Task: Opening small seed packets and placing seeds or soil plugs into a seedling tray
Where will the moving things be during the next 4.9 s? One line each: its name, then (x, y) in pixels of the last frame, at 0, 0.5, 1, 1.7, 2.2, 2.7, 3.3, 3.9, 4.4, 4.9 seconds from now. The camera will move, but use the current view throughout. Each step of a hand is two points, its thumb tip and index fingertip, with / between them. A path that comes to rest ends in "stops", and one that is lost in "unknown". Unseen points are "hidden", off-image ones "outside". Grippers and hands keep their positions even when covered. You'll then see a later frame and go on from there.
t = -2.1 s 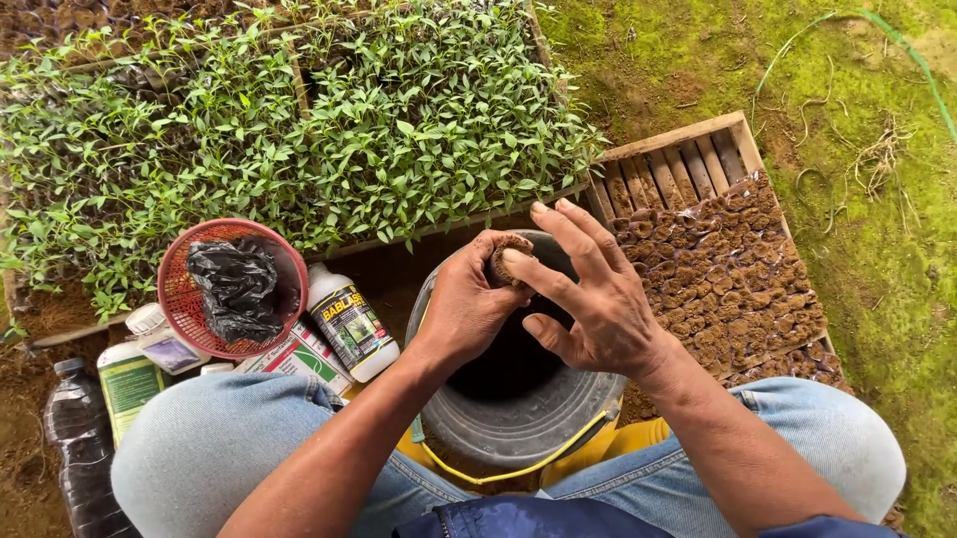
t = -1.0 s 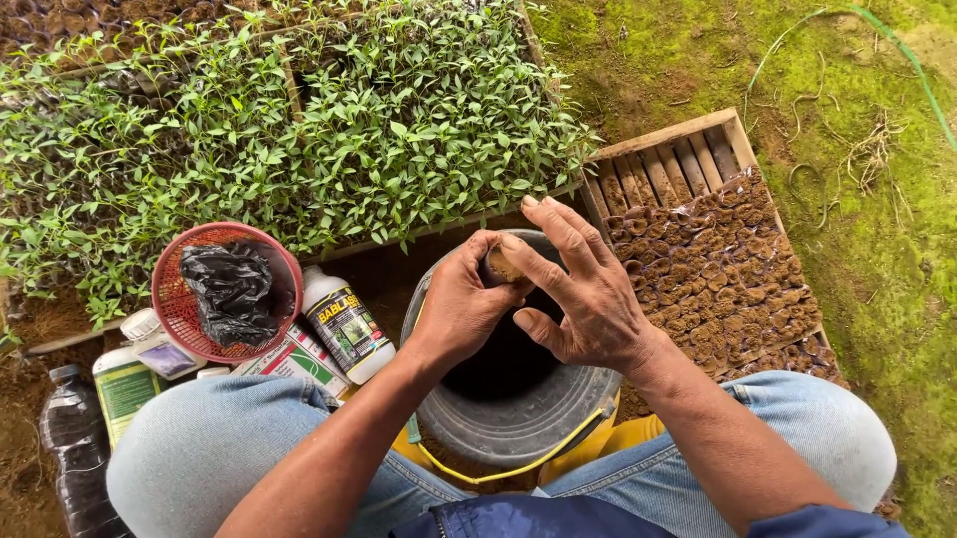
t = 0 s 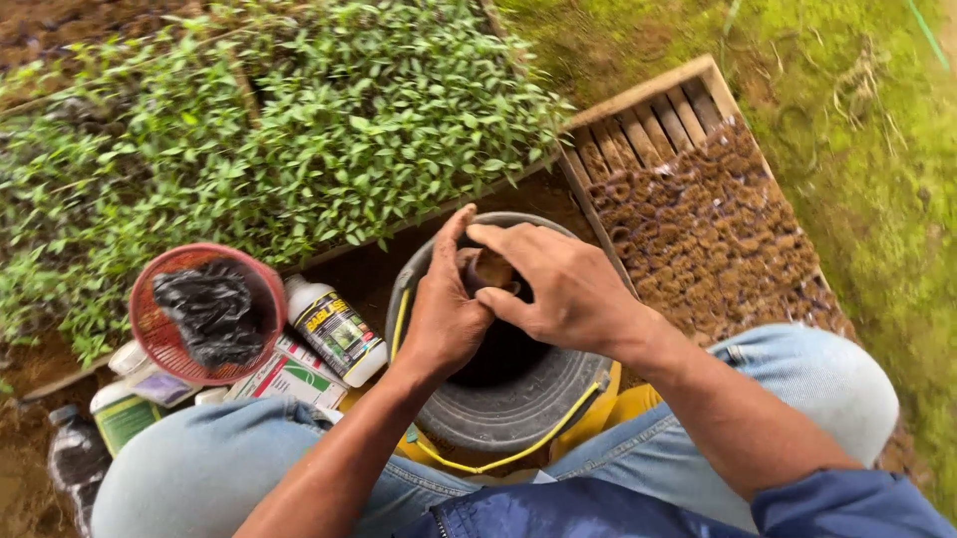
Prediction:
small clear plastic seedling bag: (489, 271) (511, 293) (558, 260) (632, 151) (603, 173) (601, 174) (601, 178) (601, 178) (601, 178) hidden
crumpled black plastic bag: (208, 311) (208, 311) (208, 311) (208, 311) (208, 311) (208, 311) (208, 311) (208, 311) (208, 311) (196, 289)
left hand: (506, 288)/(469, 210) (521, 318)/(504, 224) (534, 312)/(513, 249) (527, 310)/(512, 273) (519, 304)/(504, 272) (519, 312)/(505, 278) (514, 316)/(517, 281) (446, 287)/(435, 301) (440, 312)/(399, 266) (258, 312)/(239, 294)
right hand: (479, 287)/(469, 223) (516, 297)/(501, 267) (555, 260)/(549, 246) (620, 158)/(620, 150) (602, 174)/(599, 165) (610, 173)/(598, 167) (613, 138)/(603, 129) (513, 278)/(528, 280) (489, 344)/(500, 333) (468, 327)/(455, 310)

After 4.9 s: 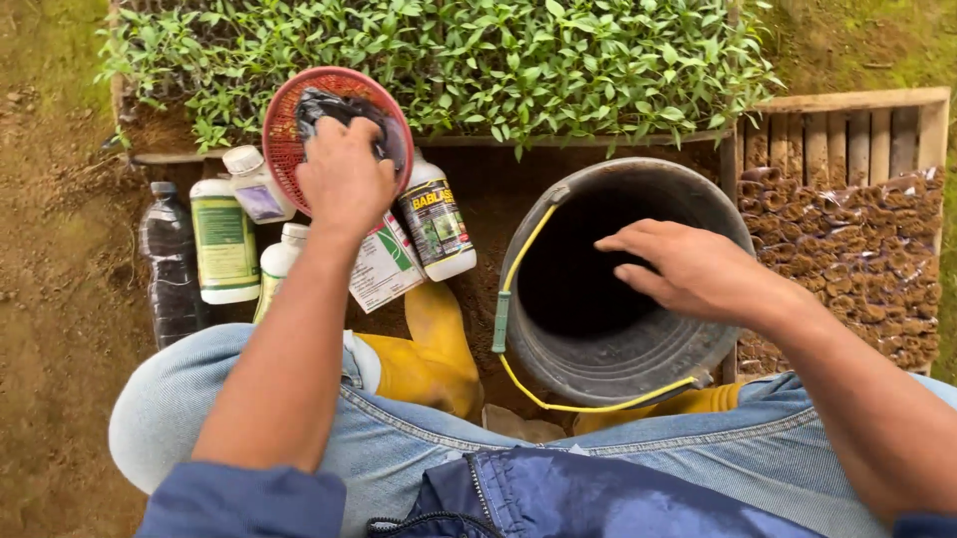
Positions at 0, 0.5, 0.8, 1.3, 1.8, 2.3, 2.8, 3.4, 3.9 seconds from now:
crumpled black plastic bag: (338, 123) (360, 142) (362, 138) (363, 150) (357, 123) (364, 153) (388, 143) (361, 165) (367, 167)
left hand: (395, 171)/(382, 145) (335, 143)/(338, 130) (330, 120)/(330, 97) (343, 174)/(327, 162) (341, 133)/(330, 122) (306, 152)/(324, 142) (395, 181)/(364, 124) (320, 166)/(324, 151) (325, 123)/(324, 124)
right hand: (620, 272)/(602, 250) (638, 271)/(617, 237) (636, 266)/(615, 232) (634, 275)/(613, 242) (636, 273)/(614, 240) (634, 274)/(613, 241) (628, 268)/(608, 238) stops

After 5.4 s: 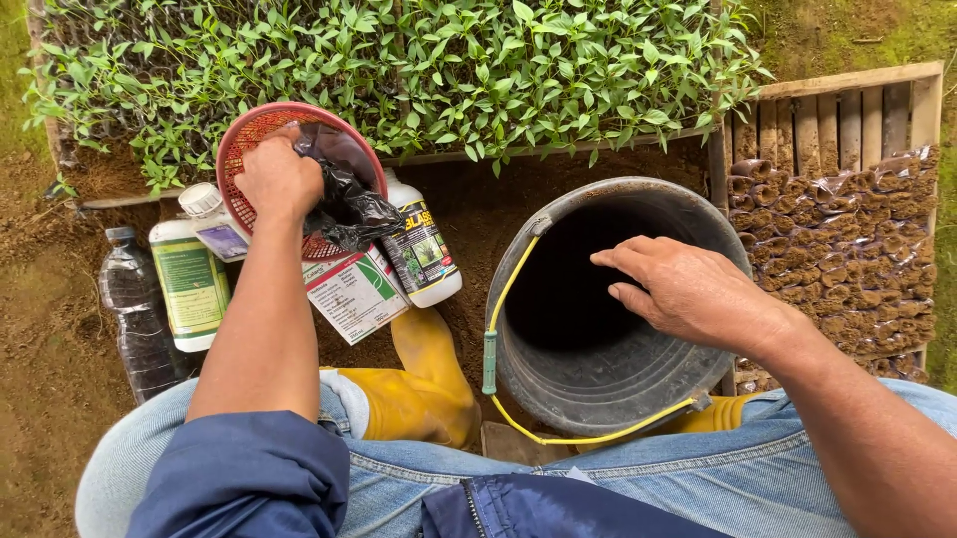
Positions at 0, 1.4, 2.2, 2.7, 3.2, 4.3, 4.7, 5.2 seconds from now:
small clear plastic seedling bag: hidden (722, 221) (690, 221) (684, 223) (679, 225) (685, 233) (681, 233) (681, 242)
crumpled black plastic bag: (344, 200) (322, 200) stops
left hand: (293, 161)/(305, 145) (725, 241)/(745, 208) (683, 219)/(705, 198) (684, 235)/(692, 194) (681, 242)/(687, 221) (685, 210)/(684, 215) (687, 209)/(686, 218) (691, 225)/(700, 220)
right hand: (610, 289)/(601, 268) (710, 231)/(698, 225) (687, 233)/(691, 241) (684, 235)/(688, 248) (679, 234)/(685, 249) (718, 211)/(684, 221) (711, 219)/(693, 227) (708, 218)/(692, 227)

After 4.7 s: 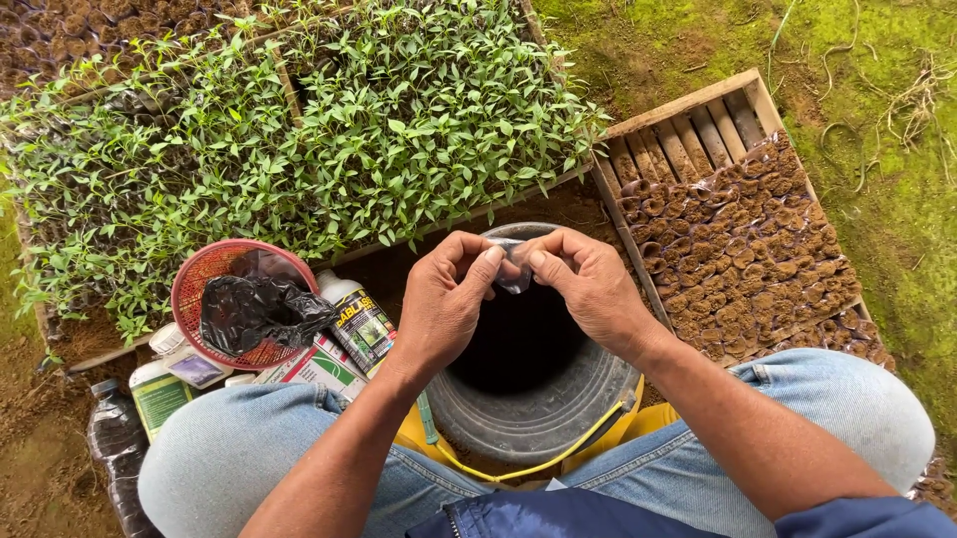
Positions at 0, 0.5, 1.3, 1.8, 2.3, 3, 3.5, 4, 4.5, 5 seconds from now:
small clear plastic seedling bag: (511, 266) (516, 273) (520, 274) (516, 279) (461, 250) (447, 241) (453, 247) (453, 246) (492, 261) (503, 270)
left hand: (503, 248)/(510, 254) (512, 258)/(525, 253) (515, 265)/(524, 250) (513, 272)/(517, 259) (480, 289)/(469, 240) (450, 310)/(447, 235) (462, 311)/(453, 241) (475, 293)/(462, 249) (501, 306)/(494, 265) (505, 323)/(502, 273)
right hand: (530, 250)/(524, 259) (529, 250)/(524, 259) (528, 250)/(523, 261) (517, 259)/(516, 267) (535, 319)/(544, 311) (537, 369)/(543, 362) (495, 362)/(502, 357) (498, 304)/(499, 313) (536, 275)/(526, 291) (573, 260)/(555, 274)

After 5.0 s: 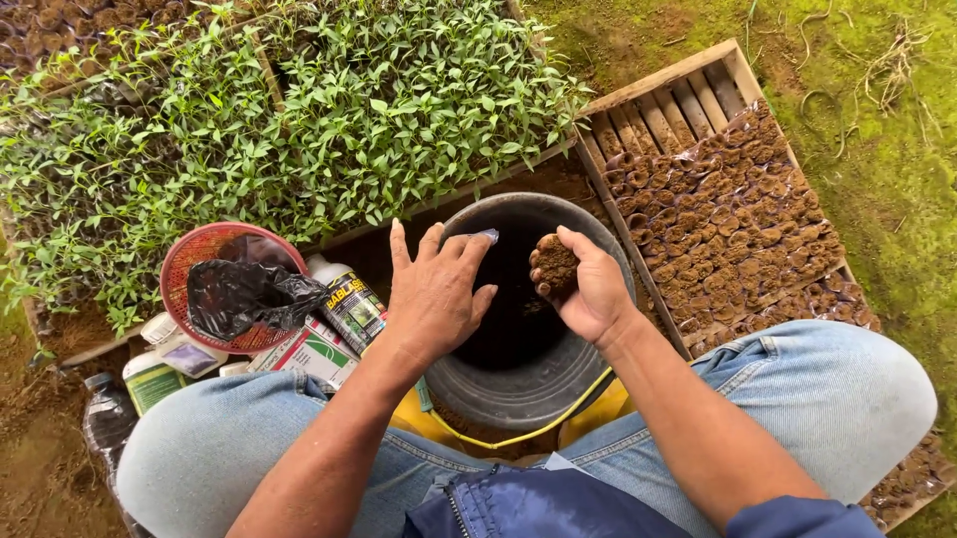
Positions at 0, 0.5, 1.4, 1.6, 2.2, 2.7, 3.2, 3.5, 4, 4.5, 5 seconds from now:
small clear plastic seedling bag: (487, 238) (520, 278) (514, 277) (515, 276) (514, 274) (508, 269) (493, 268) (502, 262) stops
left hand: (492, 290)/(488, 241) (513, 308)/(515, 289) (522, 305)/(527, 285) (522, 304)/(530, 282) (520, 304)/(528, 287) (511, 296)/(516, 281) (502, 294)/(503, 274) (506, 292)/(509, 269) (503, 295)/(504, 261) (504, 298)/(500, 267) (511, 297)/(503, 273)
right hand: (557, 227)/(540, 242) (565, 194)/(550, 219) (559, 206)/(550, 246) (559, 206)/(545, 245) (563, 213)/(536, 249) (543, 227)/(513, 259) (504, 265)/(510, 286) (532, 226)/(516, 221) (504, 240)/(482, 238) (503, 243)/(485, 247) (506, 244)/(486, 248)

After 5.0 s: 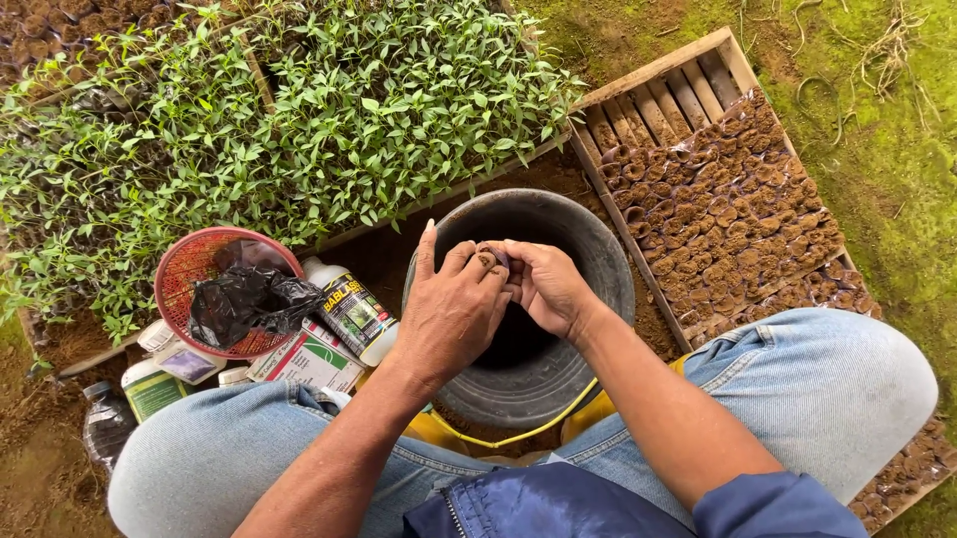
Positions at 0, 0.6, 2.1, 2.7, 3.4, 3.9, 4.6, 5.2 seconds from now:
small clear plastic seedling bag: (498, 260) (499, 263) (474, 250) (474, 250) (488, 257) stops
left hand: (509, 294)/(500, 270) (509, 295)/(500, 278) (482, 296)/(483, 263) (478, 291)/(483, 261) (499, 296)/(502, 272) (495, 292)/(500, 270) (476, 284)/(485, 260) (451, 249)/(452, 230)
right hand: (502, 241)/(483, 245) (496, 238)/(484, 250) (446, 336)/(466, 340) (541, 202)/(530, 231) (529, 198)/(498, 230) (497, 284)/(484, 220) (484, 276)/(469, 236) (476, 274)/(466, 239)

